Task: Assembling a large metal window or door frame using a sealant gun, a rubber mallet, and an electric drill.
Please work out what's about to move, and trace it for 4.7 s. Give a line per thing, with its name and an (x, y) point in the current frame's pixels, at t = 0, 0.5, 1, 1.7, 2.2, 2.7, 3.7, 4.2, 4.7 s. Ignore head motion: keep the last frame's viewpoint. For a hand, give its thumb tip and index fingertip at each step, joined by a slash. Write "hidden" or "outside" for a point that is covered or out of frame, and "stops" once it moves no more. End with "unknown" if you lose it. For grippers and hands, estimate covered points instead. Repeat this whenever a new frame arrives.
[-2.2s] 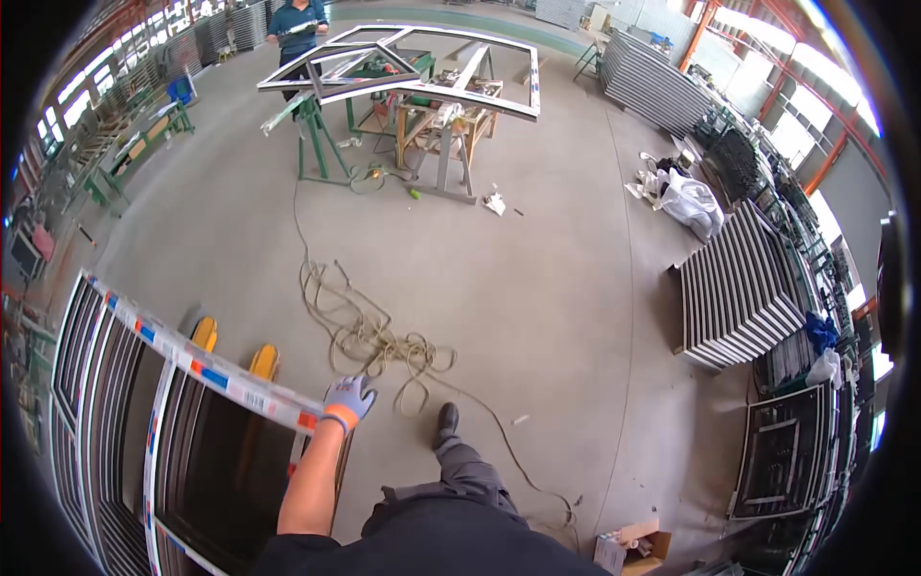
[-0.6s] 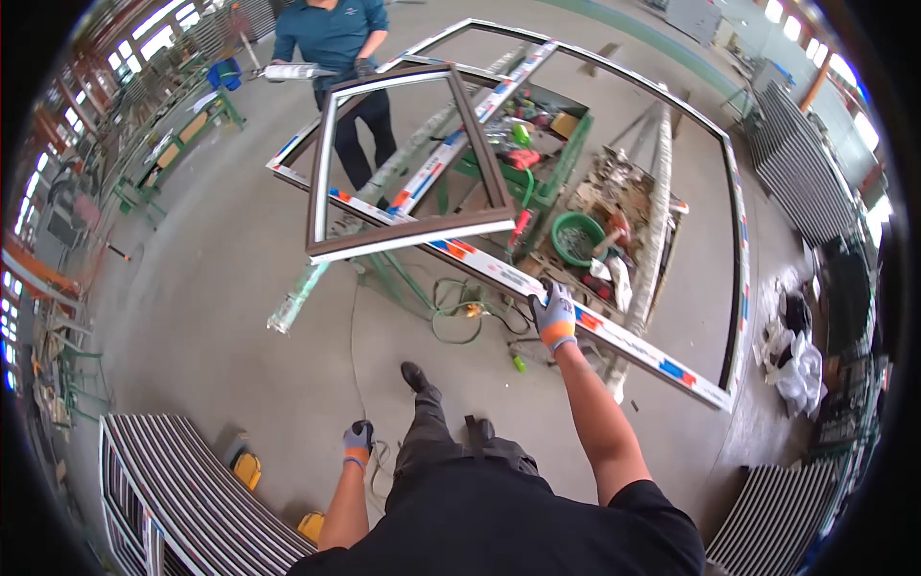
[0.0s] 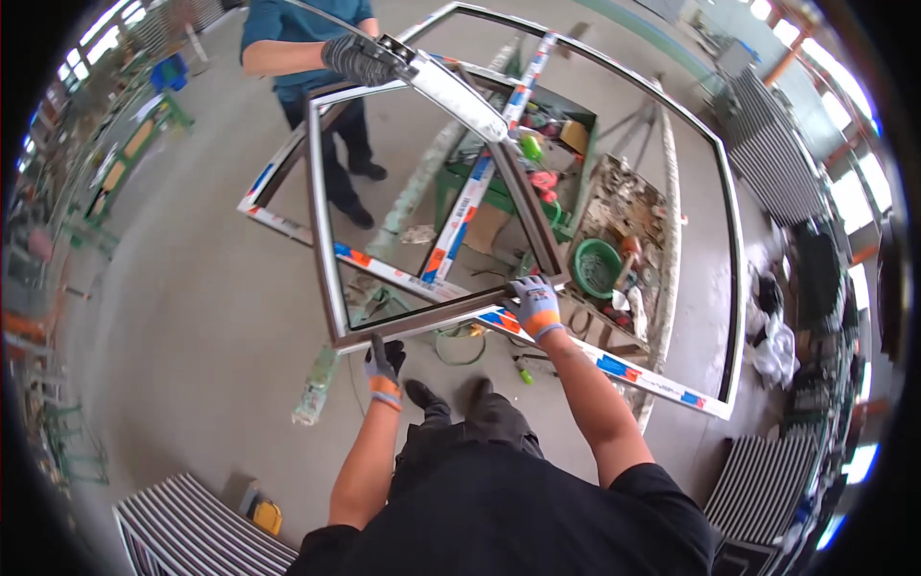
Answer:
small brown window sash: (424, 209) (430, 221) (433, 212) (429, 214) (420, 214) (419, 211) (415, 204) (414, 210) (409, 226)
left hand: (373, 336)/(380, 335) (348, 339)/(359, 338) (330, 339)/(344, 338) (330, 336)/(343, 335) (332, 337)/(341, 335) (336, 337)/(342, 335) (338, 336)/(341, 336) (334, 338)/(338, 337) (378, 449)/(383, 450)
right hand: (503, 303)/(510, 288) (478, 336)/(477, 315) (605, 357)/(611, 344) (612, 355)/(616, 356) (612, 356)/(615, 357) (613, 357)/(615, 358) (613, 356)/(614, 359) (611, 357)/(614, 359) (545, 278)/(552, 288)

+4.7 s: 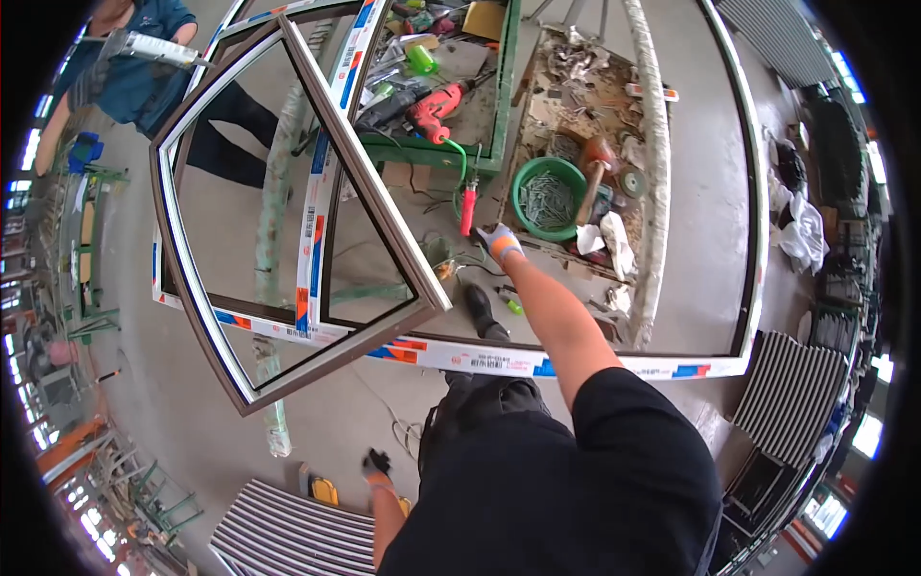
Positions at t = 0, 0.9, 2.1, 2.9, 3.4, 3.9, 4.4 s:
red-handled sealant gun: (468, 212) (578, 248) (552, 417) (487, 446) (402, 486) (338, 494) (310, 487)
left hand: (364, 447)/(372, 443) (478, 385)/(483, 371) (457, 333)/(484, 315) (404, 369)/(427, 348) (336, 402)/(357, 372) (283, 426)/(293, 403) (260, 431)/(263, 407)
right hand: (475, 227)/(492, 232) (628, 318)/(614, 298) (594, 494)/(606, 448) (563, 500)/(558, 476) (476, 537)/(456, 519) (399, 533)/(388, 520) (357, 532)/(342, 524)

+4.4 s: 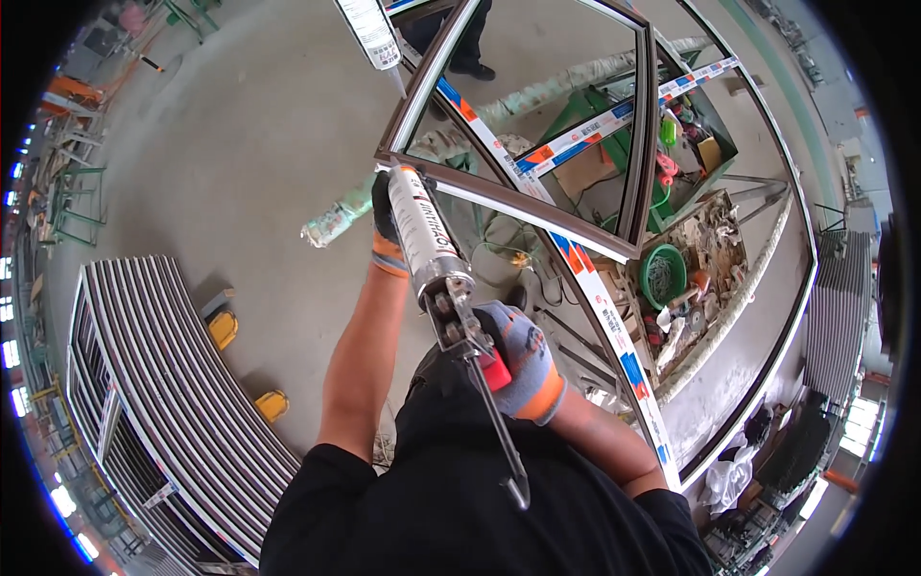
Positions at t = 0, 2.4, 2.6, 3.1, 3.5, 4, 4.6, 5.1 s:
small brown window sash: (525, 115) (525, 115) (525, 115) (525, 115) (548, 108) stops
red-handled sealant gun: (439, 266) (638, 244) (626, 235) (633, 242) stops
left hand: (373, 181)/(407, 171) (415, 388)/(417, 393) (414, 391)/(415, 396) (422, 311)/(421, 310) (418, 205)/(428, 201) (411, 193)/(427, 187) (434, 208)/(443, 197) (429, 204)/(440, 196)
right hand: (470, 355)/(465, 331) (627, 239)/(613, 253) (612, 235)/(599, 247) (613, 268)/(610, 273) (617, 327)/(618, 327) (630, 322)/(623, 333) stops

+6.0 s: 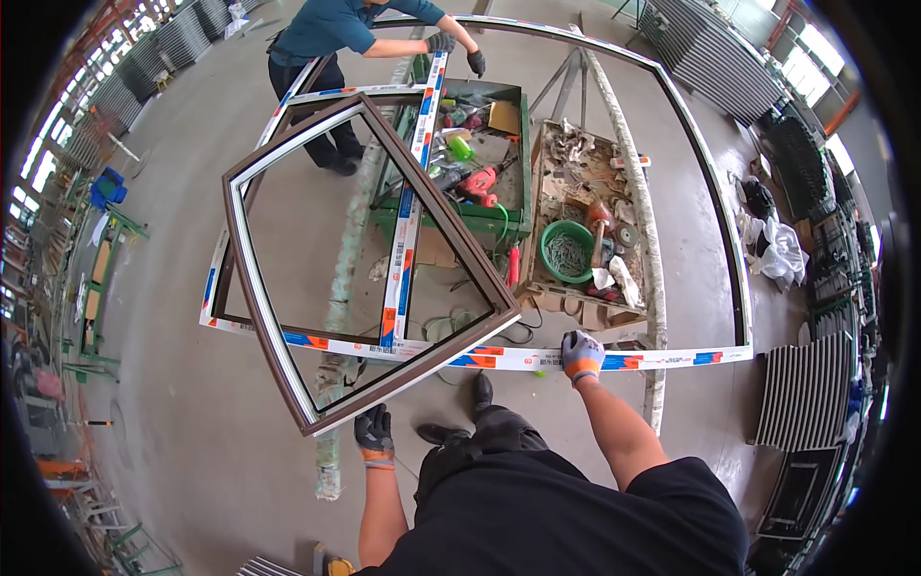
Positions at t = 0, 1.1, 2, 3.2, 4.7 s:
small brown window sash: (360, 262) (360, 252) (282, 159) (314, 205) (352, 200)
left hand: (361, 419)/(363, 402) (358, 395)/(365, 383) (245, 297)/(242, 283) (315, 311)/(302, 318) (389, 340)/(376, 332)

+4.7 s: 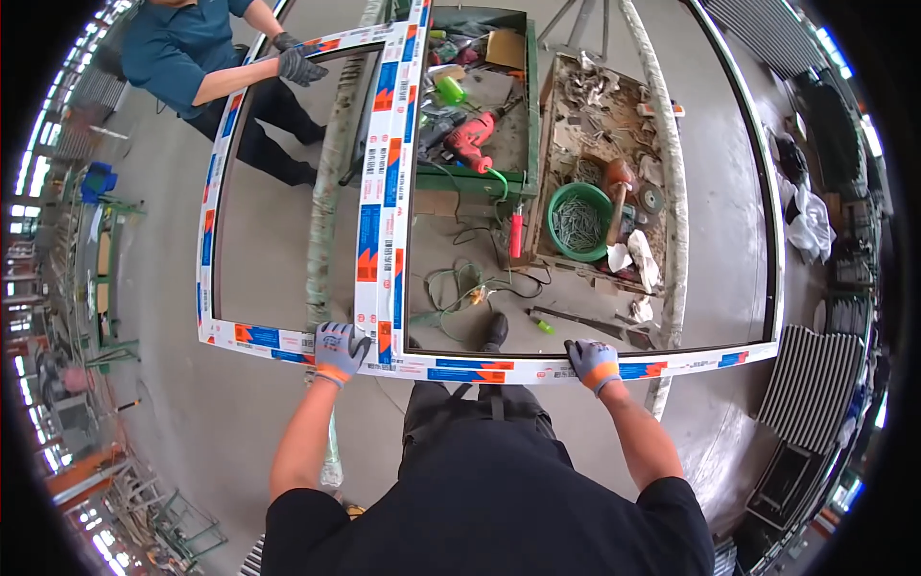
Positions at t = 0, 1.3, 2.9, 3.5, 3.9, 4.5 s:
small brown window sash: (299, 202) (313, 199) (294, 242) (298, 241) (293, 251) (294, 242)
orange rubber mallet: (619, 189) (626, 184) (388, 349) (390, 363) (381, 376) (271, 320)
left hand: (368, 341)/(354, 333) (385, 350)/(368, 338) (331, 305)/(327, 309) (330, 305)/(326, 307) (333, 308)/(328, 309) (339, 320)/(343, 315)
right hand: (570, 346)/(581, 356) (624, 224)/(629, 230) (426, 405)/(438, 399) (431, 404)/(450, 403) (437, 404)/(449, 393) (309, 334)/(318, 317)

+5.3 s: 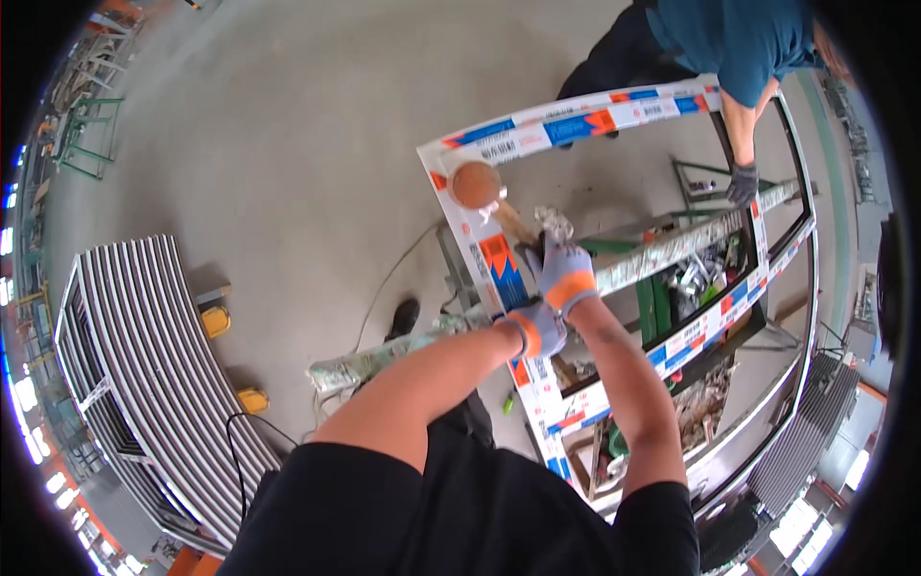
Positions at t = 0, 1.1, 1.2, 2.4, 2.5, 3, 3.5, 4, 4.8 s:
small brown window sash: (612, 238) (581, 270) (580, 271) (602, 234) (595, 226) (608, 228) (600, 229) (597, 229) (585, 252)
orange rubber mallet: (486, 197) (584, 374) (573, 394) (493, 238) (476, 224) (472, 187) (550, 83) (543, 233) (549, 419)
left hand: (538, 313)/(539, 306) (545, 318)/(537, 303) (547, 320)/(536, 305) (555, 323)/(546, 319) (550, 322)/(540, 319) (542, 326)/(532, 330) (548, 320)/(534, 317) (549, 318)/(540, 312) (553, 312)/(538, 297)
right hand: (517, 238)/(536, 231) (588, 422)/(585, 417) (575, 438)/(576, 435) (548, 296)/(566, 283) (538, 275)/(557, 261) (526, 235)/(538, 219) (545, 213)/(545, 197) (569, 314)/(571, 309) (528, 464)/(533, 469)

